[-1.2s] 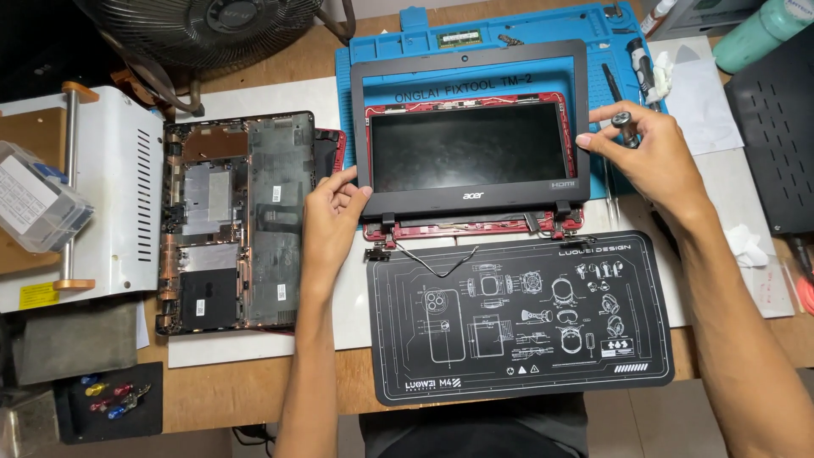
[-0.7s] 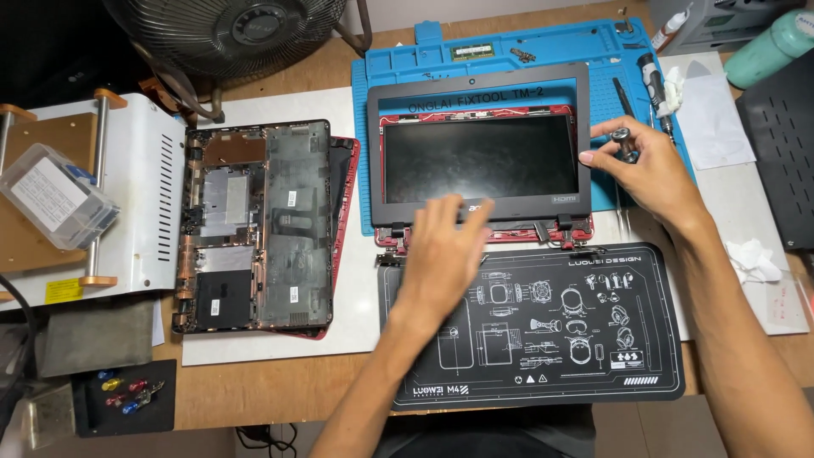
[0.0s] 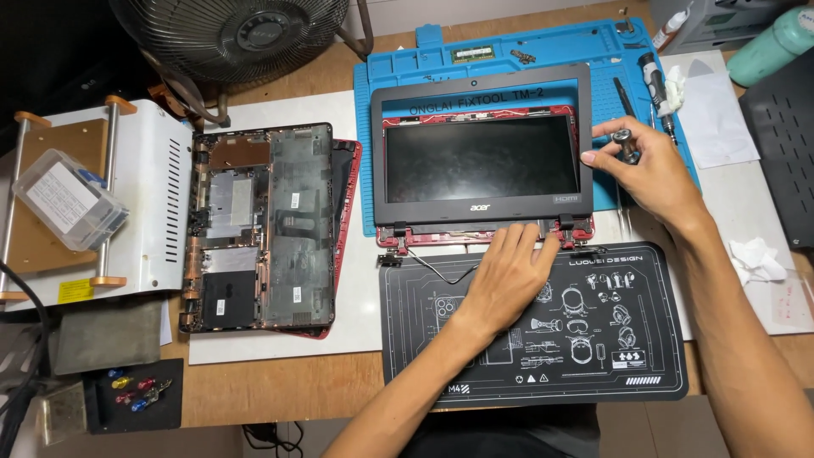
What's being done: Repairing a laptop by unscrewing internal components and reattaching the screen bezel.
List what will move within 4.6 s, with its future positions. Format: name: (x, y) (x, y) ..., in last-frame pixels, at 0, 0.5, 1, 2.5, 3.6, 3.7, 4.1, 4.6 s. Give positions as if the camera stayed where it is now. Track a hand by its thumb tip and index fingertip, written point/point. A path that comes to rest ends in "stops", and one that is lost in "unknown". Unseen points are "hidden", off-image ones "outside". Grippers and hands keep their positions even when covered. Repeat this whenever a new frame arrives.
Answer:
black Acer screen bezel: (482, 144) (482, 144) (483, 142) (480, 168) (483, 171) (483, 171) (483, 159) (483, 149)
red laptop lid with LCD panel: (482, 174) (482, 174) (482, 174) (482, 174) (482, 173) (483, 173) (483, 162) (483, 153)
black and silver screwdriver: (626, 144) (627, 144) (628, 143) (618, 161) (595, 276) (591, 279) (616, 267) (628, 241)
left hand: (533, 243)/(542, 246) (542, 238)/(541, 247) (529, 246)/(536, 244) (390, 224)/(387, 199) (407, 259)/(407, 235) (405, 256)/(407, 238) (396, 231)/(392, 211) (385, 198)/(388, 191)
right hand: (585, 156)/(591, 137) (585, 156)/(592, 138) (587, 156)/(594, 138) (584, 176)/(588, 158) (585, 261)/(575, 234) (580, 260)/(576, 234) (593, 227)/(601, 212) (599, 201)/(606, 188)

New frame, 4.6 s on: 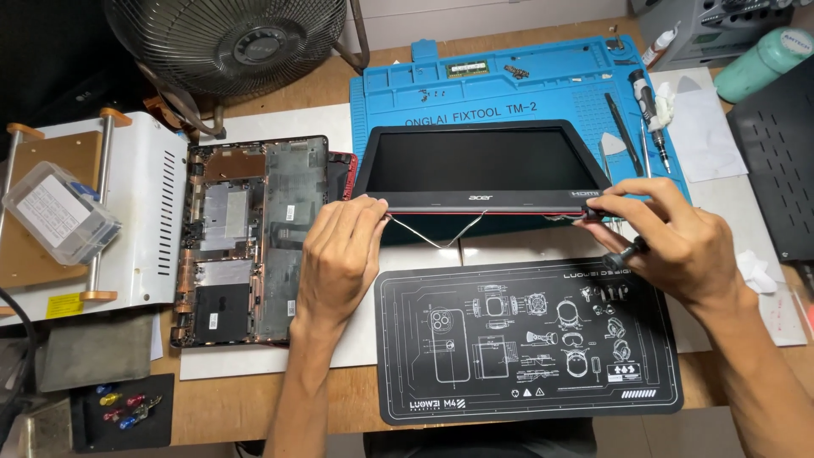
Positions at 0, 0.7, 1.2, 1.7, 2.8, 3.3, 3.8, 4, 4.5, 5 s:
black and silver screwdriver: (623, 256) (626, 257) (636, 244) (652, 238) (651, 236) (651, 235) (651, 231) (653, 229) (652, 234) (649, 235)
left hand: (382, 214)/(385, 207) (532, 200)/(534, 200) (537, 195)/(545, 199) (547, 194)/(552, 189) (455, 203)/(461, 192) (429, 212)/(447, 195) (435, 275)/(436, 262) (369, 254)/(370, 243) (364, 214)/(378, 205) (378, 204)/(392, 199)
right hand: (594, 217)/(600, 203) (590, 218)/(591, 206) (590, 217)/(610, 180) (609, 198)/(609, 197) (609, 198)/(610, 198) (612, 201)/(608, 197) (617, 199)/(610, 194) (619, 196)/(613, 199) (615, 197)/(610, 193) (614, 198)/(608, 194)

